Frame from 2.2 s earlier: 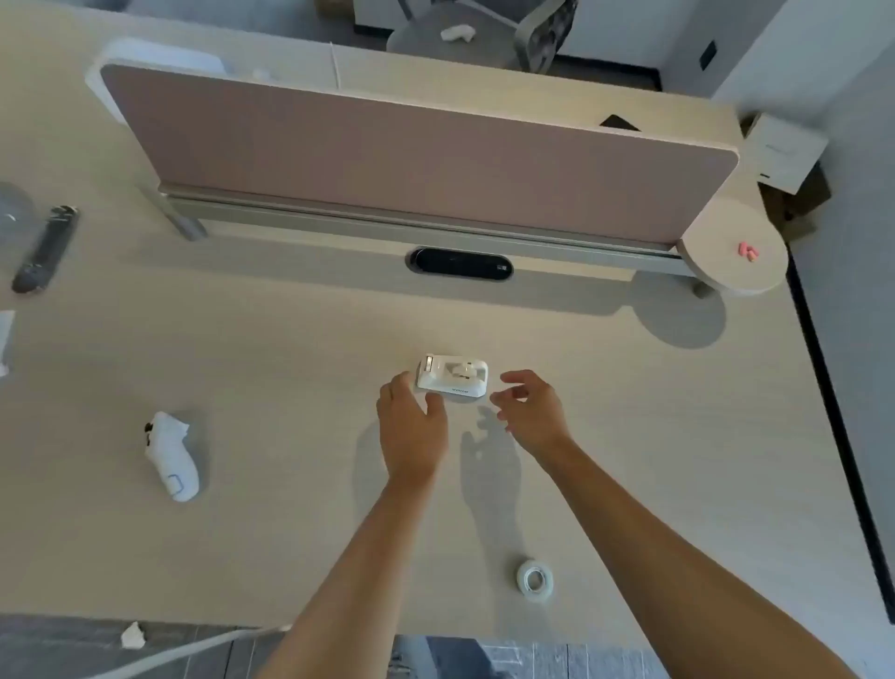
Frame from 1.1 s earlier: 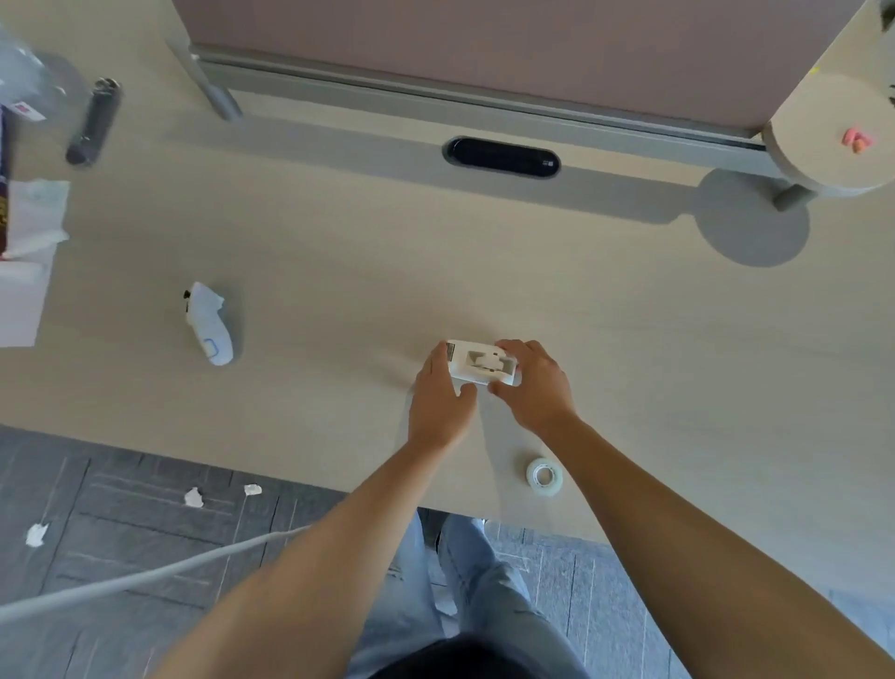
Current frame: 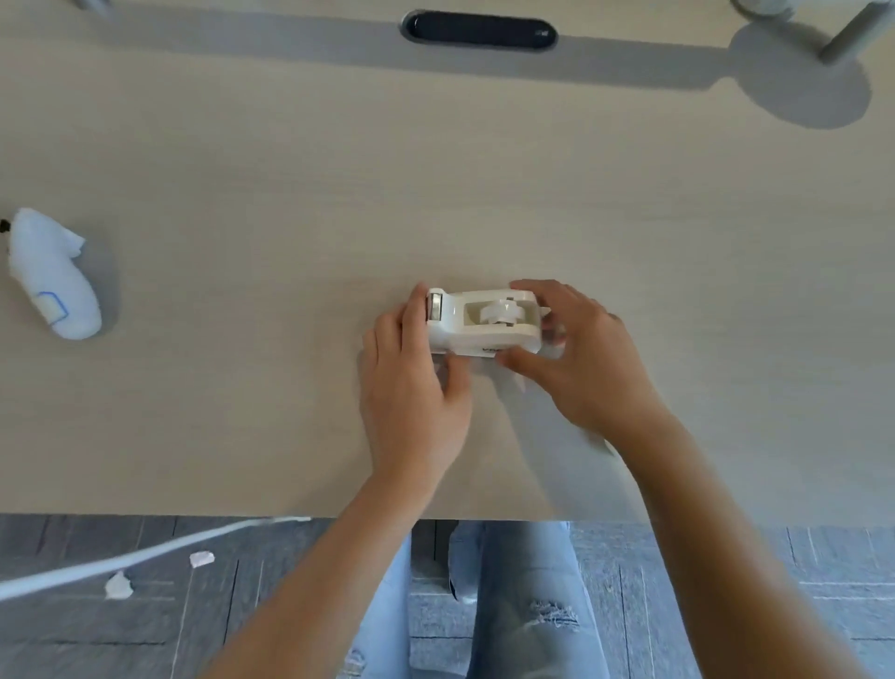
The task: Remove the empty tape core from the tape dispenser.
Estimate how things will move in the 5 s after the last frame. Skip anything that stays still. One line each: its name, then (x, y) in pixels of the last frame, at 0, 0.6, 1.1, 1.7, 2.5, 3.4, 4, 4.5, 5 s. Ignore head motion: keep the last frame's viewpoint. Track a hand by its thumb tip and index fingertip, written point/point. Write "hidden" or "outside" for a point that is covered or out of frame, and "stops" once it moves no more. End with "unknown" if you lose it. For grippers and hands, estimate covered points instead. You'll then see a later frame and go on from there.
white tape dispenser: (482, 322) (480, 356) (481, 367) (484, 358) (427, 340) stops
small white spindle hub: (501, 312) (498, 382) (490, 396) (505, 380) (593, 451) (618, 455) (624, 478) (615, 451) (619, 457)
empty plastic tape core ring: (501, 311) (502, 377) (494, 390) (503, 378) (593, 453) (617, 459) (623, 483) (611, 456) (611, 463)
left hand: (449, 351)/(419, 290) (449, 429)/(415, 385) (476, 429)/(398, 364) (477, 426)/(411, 371) (554, 446)/(573, 433) (590, 453)/(613, 471) (613, 499)/(614, 481) (602, 456)/(605, 458) (601, 459)/(605, 457)
right hand: (498, 355)/(511, 289) (486, 425)/(520, 370) (529, 398)/(518, 363) (512, 374)/(516, 378) (611, 484)/(597, 444) (639, 471)/(639, 431) (657, 497)/(633, 465) (635, 459)/(649, 436) (622, 462)/(634, 439)

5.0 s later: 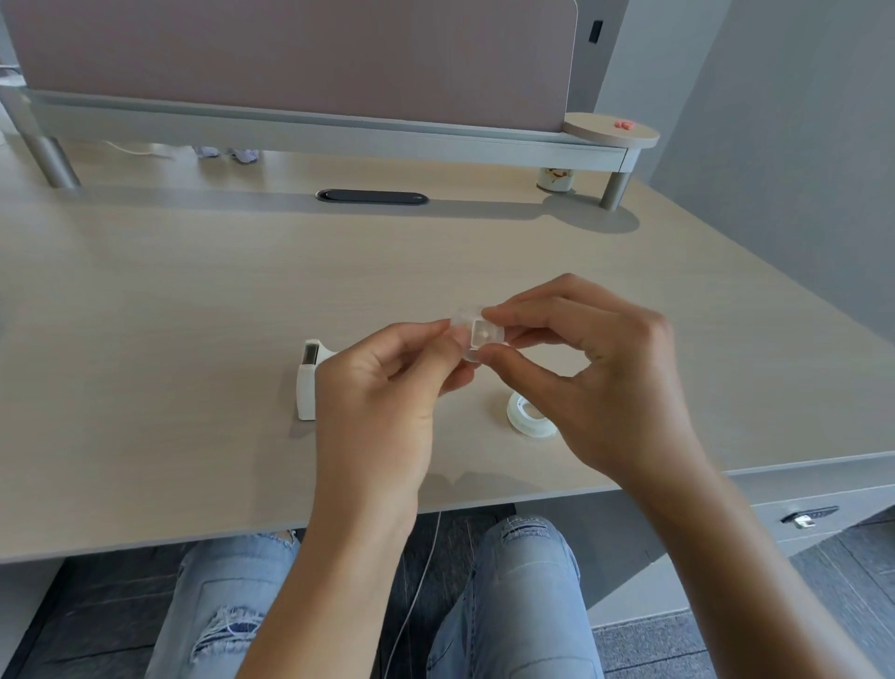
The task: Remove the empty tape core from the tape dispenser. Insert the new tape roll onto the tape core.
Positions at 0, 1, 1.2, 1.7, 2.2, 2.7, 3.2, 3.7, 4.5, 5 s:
small white spindle hub: (484, 335) (505, 352) (565, 354) (669, 378) (654, 389) (649, 393) (626, 411) (577, 340) (526, 328) (552, 329)
empty plastic tape core ring: (475, 335) (487, 354) (520, 374) (605, 367) (603, 370) (603, 370) (603, 370) (603, 370) (603, 370) hidden
full roll of clear tape: (529, 414) (529, 414) (529, 414) (536, 421) (543, 427) (551, 433) (558, 428) (525, 327) (513, 319) (544, 323)
left hand: (464, 329)/(469, 330) (484, 356)/(489, 338) (497, 372)/(488, 338) (587, 351)/(597, 342) (538, 385)/(560, 365) (561, 505)/(550, 436) (555, 424)/(558, 431) (519, 331)/(535, 327) (497, 322)/(525, 302) (514, 328)/(542, 312)
right hand: (488, 340)/(491, 316) (508, 363)/(514, 343) (572, 368)/(584, 353) (686, 385)/(677, 366) (658, 394)/(652, 382) (655, 388)/(644, 386) (637, 416)/(632, 400) (585, 359)/(595, 323) (539, 341)/(538, 313) (576, 322)/(583, 279)

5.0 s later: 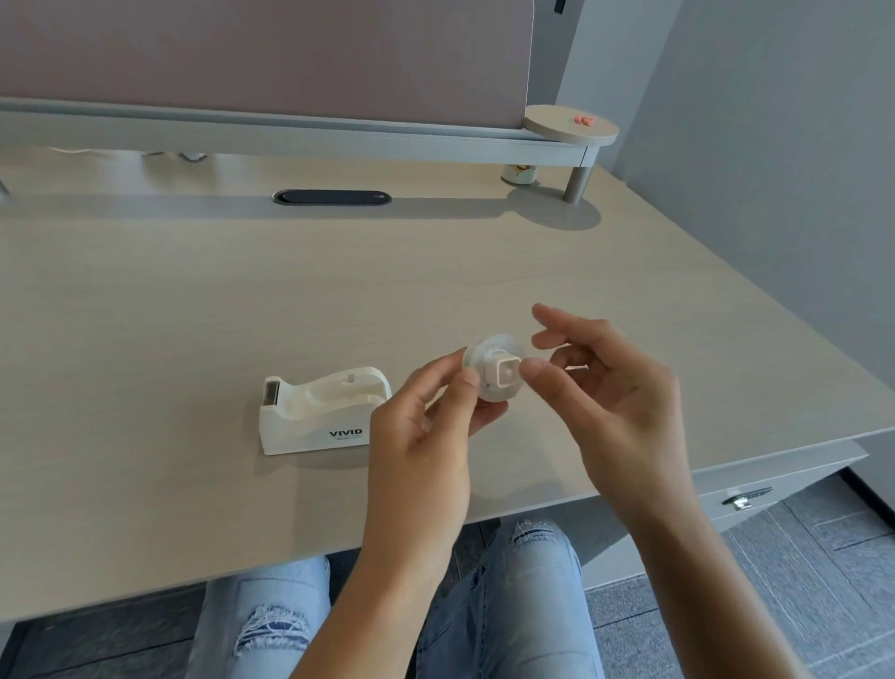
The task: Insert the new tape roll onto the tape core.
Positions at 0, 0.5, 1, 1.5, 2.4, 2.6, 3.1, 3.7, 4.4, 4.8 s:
small white spindle hub: (503, 370) (508, 378) (468, 398) (472, 392) (483, 387) (486, 389) (490, 393) (483, 394) (399, 397) (362, 367)
full roll of clear tape: (495, 367) (506, 378) (456, 405) (465, 398) (479, 389) (482, 391) (486, 395) (479, 396) (385, 395) (349, 365)
left hand: (467, 371)/(494, 353) (500, 389)/(495, 369) (455, 407)/(458, 388) (458, 401)/(460, 379) (473, 392)/(472, 377) (481, 397)/(478, 380) (477, 401)/(482, 386) (470, 406)/(475, 391) (369, 413)/(351, 370) (272, 415)/(258, 387)
right hand: (525, 365)/(531, 322) (518, 394)/(511, 367) (488, 411)/(479, 392) (489, 404)/(486, 390) (497, 392)/(489, 382) (505, 394)/(492, 386) (507, 392)/(490, 385) (504, 397)/(488, 389) (400, 399)/(409, 379) (367, 372)/(367, 351)

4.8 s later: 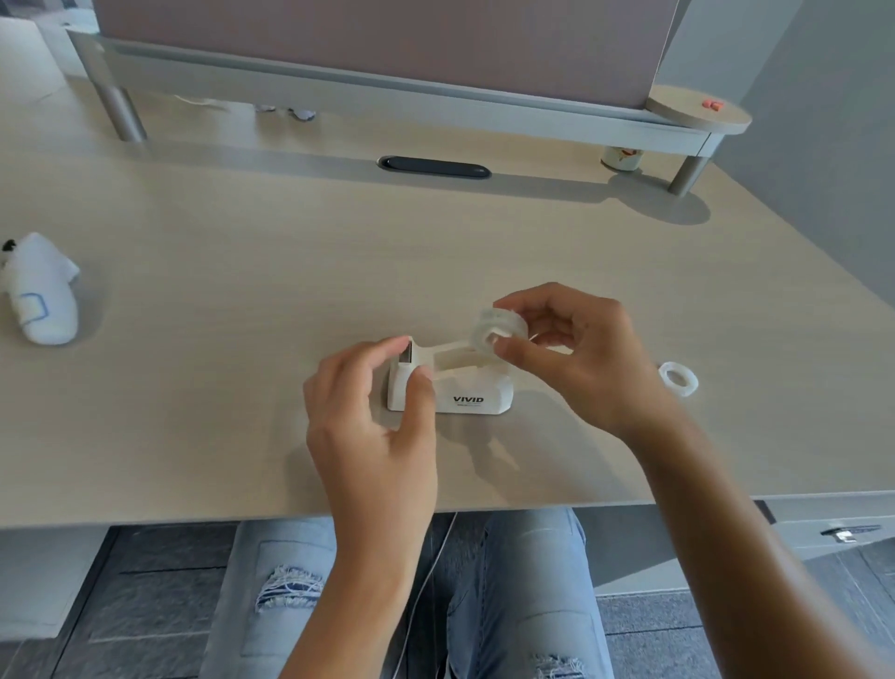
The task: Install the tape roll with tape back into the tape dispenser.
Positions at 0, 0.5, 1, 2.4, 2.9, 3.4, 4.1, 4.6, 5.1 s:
white tape dispenser: (453, 382) (451, 379) (452, 378) (449, 380) (497, 397) stops
small white spindle hub: (496, 337) (488, 357) (485, 358) (467, 363) hidden hidden hidden hidden hidden
full roll of clear tape: (498, 333) (488, 347) (485, 350) (465, 355) (472, 353) (485, 355) (497, 356) (486, 355) (472, 357)
left hand: (417, 371)/(409, 343) (442, 374)/(404, 336) (443, 379)/(403, 336) (441, 379)/(393, 329) (467, 368)/(466, 347) (485, 349)/(495, 340) (477, 335)/(486, 339) (400, 327)/(411, 327) (353, 347)/(369, 344)
right hand: (501, 343)/(502, 322) (497, 361)/(492, 339) (491, 358)/(490, 341) (474, 349)/(465, 346) (479, 359)/(493, 346) (503, 356)/(497, 345) (500, 356)/(493, 333) (464, 355)/(466, 329) (454, 355)/(455, 337)

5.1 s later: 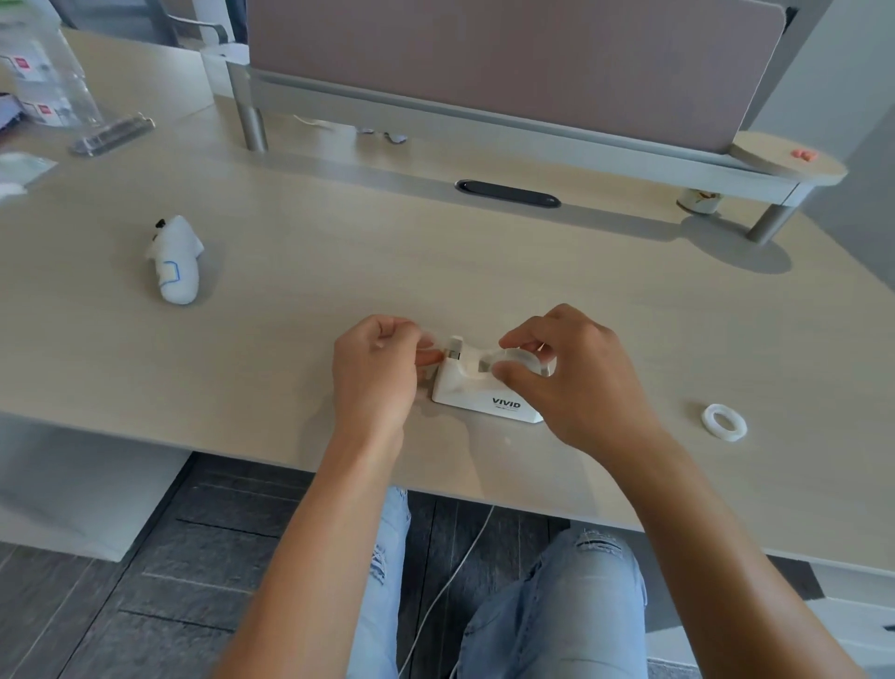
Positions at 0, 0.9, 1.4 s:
left hand: (411, 338)/(425, 338) (452, 347)/(423, 342) (413, 361)/(413, 339)

